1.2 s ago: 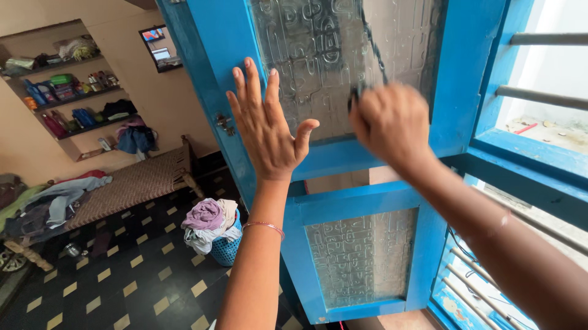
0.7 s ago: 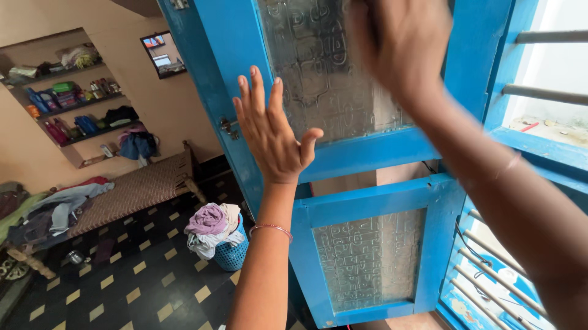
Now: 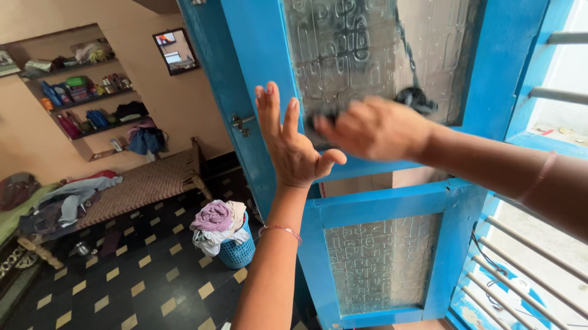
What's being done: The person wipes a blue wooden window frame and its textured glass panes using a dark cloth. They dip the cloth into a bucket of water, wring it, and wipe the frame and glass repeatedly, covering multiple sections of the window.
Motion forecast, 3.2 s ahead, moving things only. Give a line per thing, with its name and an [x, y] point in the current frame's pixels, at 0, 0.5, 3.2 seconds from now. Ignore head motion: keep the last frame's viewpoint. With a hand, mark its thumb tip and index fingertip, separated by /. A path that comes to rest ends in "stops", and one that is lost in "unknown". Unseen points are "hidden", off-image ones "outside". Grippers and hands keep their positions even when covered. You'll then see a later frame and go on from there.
dark cloth: [404, 103] [394, 62] hidden
left hand: [344, 156]/[293, 95] [343, 158]/[297, 101] [309, 108]/[265, 82]
right hand: [335, 103]/[317, 95] [329, 78]/[310, 54] unknown

